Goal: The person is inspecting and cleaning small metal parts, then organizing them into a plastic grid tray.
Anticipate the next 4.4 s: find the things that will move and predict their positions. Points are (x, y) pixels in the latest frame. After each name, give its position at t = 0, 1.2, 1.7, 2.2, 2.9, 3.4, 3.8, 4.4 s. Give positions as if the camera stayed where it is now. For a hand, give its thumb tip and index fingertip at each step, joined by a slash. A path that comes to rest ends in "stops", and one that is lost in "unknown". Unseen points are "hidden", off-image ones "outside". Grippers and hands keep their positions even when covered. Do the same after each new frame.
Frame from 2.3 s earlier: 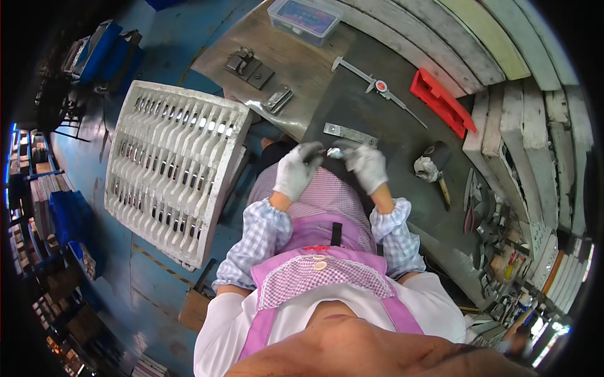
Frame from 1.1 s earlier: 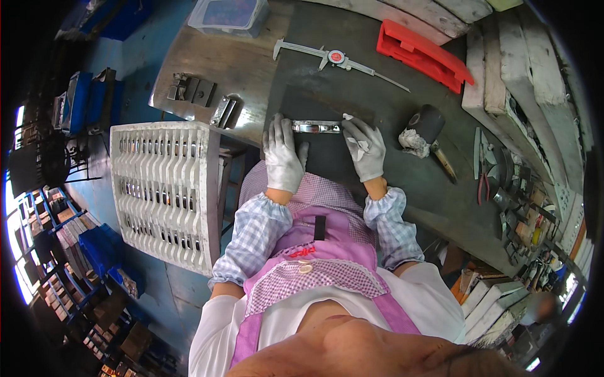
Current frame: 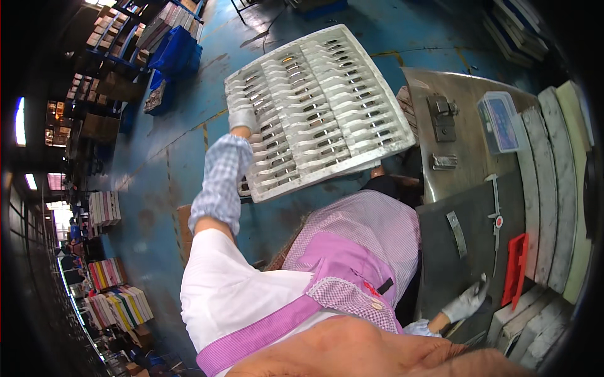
white slotted foam tray: (314, 111) (327, 131) stops
curved chrome handle: hidden (284, 130) (433, 234) (455, 237) (453, 237) (278, 127) (279, 120) hidden
left hand: (260, 113)/(253, 112) (275, 131)/(274, 131) (419, 230)/(428, 221) (436, 231)/(452, 213) (434, 236)/(448, 213) (275, 130)/(279, 122) (275, 123)/(279, 116) (271, 123)/(269, 116)
right hand: (478, 284)/(486, 278) (373, 207)/(373, 190) (441, 241)/(442, 232) (467, 251)/(469, 245) (455, 255)/(469, 244) (421, 222)/(426, 210) (410, 233)/(411, 219) (433, 235)/(424, 220)

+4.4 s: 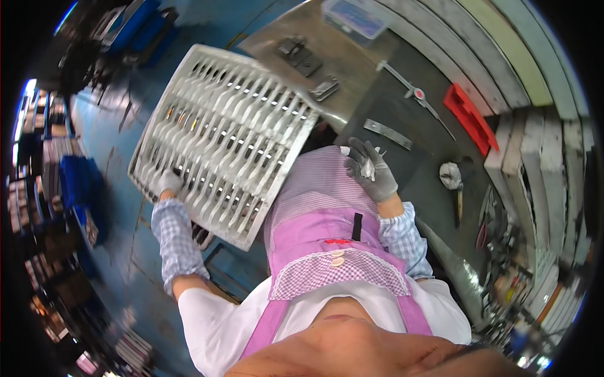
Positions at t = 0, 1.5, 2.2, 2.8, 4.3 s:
curved chrome handle: (176, 172) (387, 140) (367, 152) (184, 167) hidden
left hand: (178, 175)/(174, 172) (369, 148)/(367, 122) (362, 162)/(358, 143) (178, 170)/(175, 170) (181, 162)/(182, 158)
right hand: (367, 152)/(349, 147) (407, 148)/(409, 139) (363, 152)/(356, 141) (344, 153)/(338, 142) (320, 171)/(318, 141)

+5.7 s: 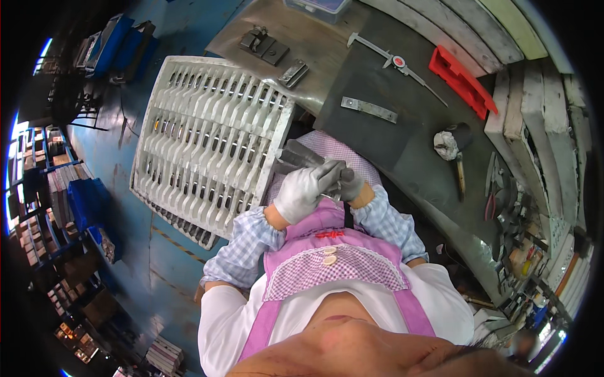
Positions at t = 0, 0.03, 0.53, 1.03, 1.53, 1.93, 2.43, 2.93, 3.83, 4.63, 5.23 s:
curved chrome handle: (333, 191) (333, 191) (328, 197) (322, 191) (318, 194) (304, 192) (311, 189) (318, 206) (337, 195) (323, 195) (321, 166)
left hand: (325, 188)/(341, 166) (325, 188)/(341, 167) (329, 199)/(349, 171) (332, 183)/(340, 174) (323, 191)/(330, 178) (304, 194)/(318, 179) (308, 192)/(322, 167) (322, 206)/(338, 192) (347, 191)/(356, 178) (335, 195)/(350, 187) (338, 171)/(335, 161)
right hand: (327, 187)/(312, 176) (329, 187)/(313, 179) (322, 191)/(308, 185) (309, 191)/(303, 182) (324, 194)/(297, 177) (302, 207)/(287, 195) (307, 210)/(297, 204) (320, 218)/(307, 209) (327, 197)/(315, 184) (329, 203)/(314, 185) (320, 162)/(343, 119)

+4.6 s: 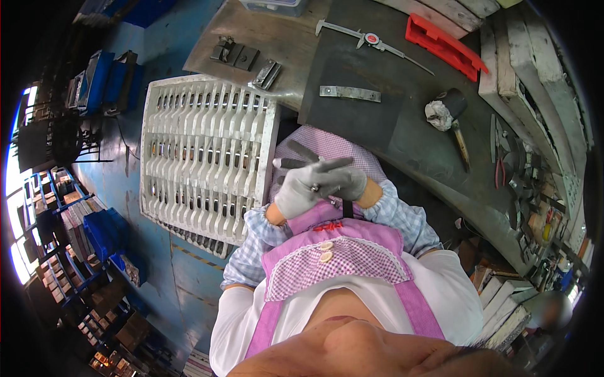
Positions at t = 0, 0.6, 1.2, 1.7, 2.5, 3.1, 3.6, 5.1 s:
curved chrome handle: (316, 188) (309, 160) (293, 157) (326, 178) (323, 131) (339, 94) (343, 94) (351, 100)
left hand: (329, 186)/(341, 176) (327, 162)/(324, 152) (305, 151)/(302, 139) (329, 179)/(347, 164) (324, 118)/(317, 107) (314, 112)/(308, 103) (323, 103)/(318, 87) (335, 113)/(327, 89)
right hand: (324, 195)/(307, 179) (308, 156)/(322, 109) (341, 157)/(310, 115) (329, 176)/(321, 174) (338, 153)/(335, 130) (357, 92)/(355, 90) (367, 89)/(365, 86) (376, 106)/(376, 98)

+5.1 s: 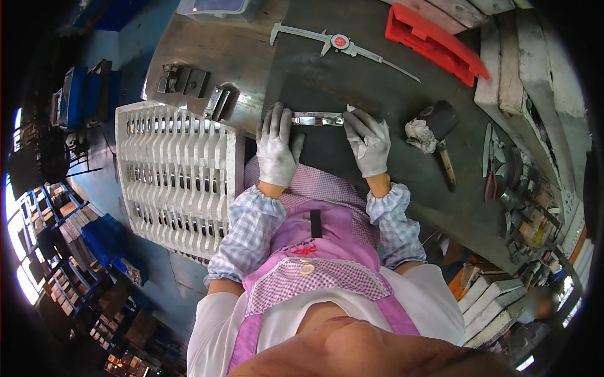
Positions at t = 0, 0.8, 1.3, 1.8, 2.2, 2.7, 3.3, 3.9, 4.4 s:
curved chrome handle: (317, 119) (318, 117) (184, 204) (155, 205) hidden hidden hidden hidden hidden
curved chrome handle: hidden hidden hidden hidden (151, 209) (253, 166) (292, 117) (321, 117) (317, 118)
left hand: (299, 134)/(288, 109) (302, 133)/(288, 108) (192, 207)/(188, 198) (160, 208)/(155, 202) (154, 213)/(151, 212) (246, 165)/(244, 159) (276, 128)/(270, 110) (303, 132)/(288, 106) (304, 130)/(284, 106)
right hand: (346, 124)/(347, 114) (343, 127)/(352, 106) (284, 150)/(277, 131) (291, 156)/(290, 142) (264, 171)/(262, 160) (265, 175)/(255, 155) (310, 119)/(311, 113) (345, 116)/(344, 107) (346, 122)/(347, 113)

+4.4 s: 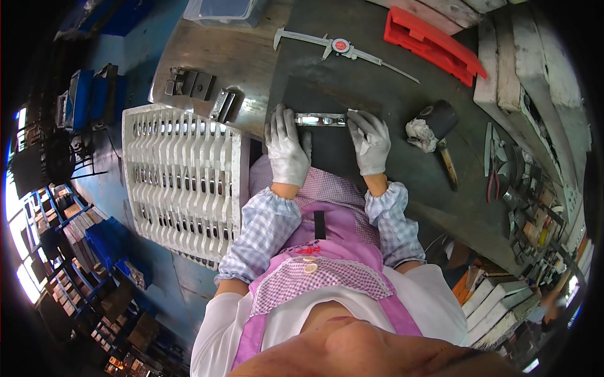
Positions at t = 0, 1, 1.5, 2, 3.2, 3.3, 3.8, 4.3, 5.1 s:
rubber mallet with wooden handle: (433, 132) (378, 127) (426, 107) stops
curved chrome handle: (320, 120) (320, 122) (318, 122) (312, 130) hidden hidden hidden hidden hidden
curved chrome handle: hidden hidden hidden hidden (133, 211) (155, 196) (310, 117) (319, 120) (204, 179)
left hand: (308, 132)/(287, 108) (309, 132)/(289, 108) (309, 133)/(287, 111) (315, 146)/(301, 121) (144, 207)/(140, 204) (164, 198)/(160, 190) (282, 141)/(277, 124) (310, 135)/(290, 109) (206, 186)/(202, 174)
right hand: (348, 123)/(349, 115) (390, 153)/(406, 137) (348, 128)/(347, 113) (317, 135)/(310, 122) (281, 172)/(270, 164) (273, 174)/(261, 163) (317, 117)/(320, 113) (345, 125)/(344, 117) (295, 144)/(287, 130)

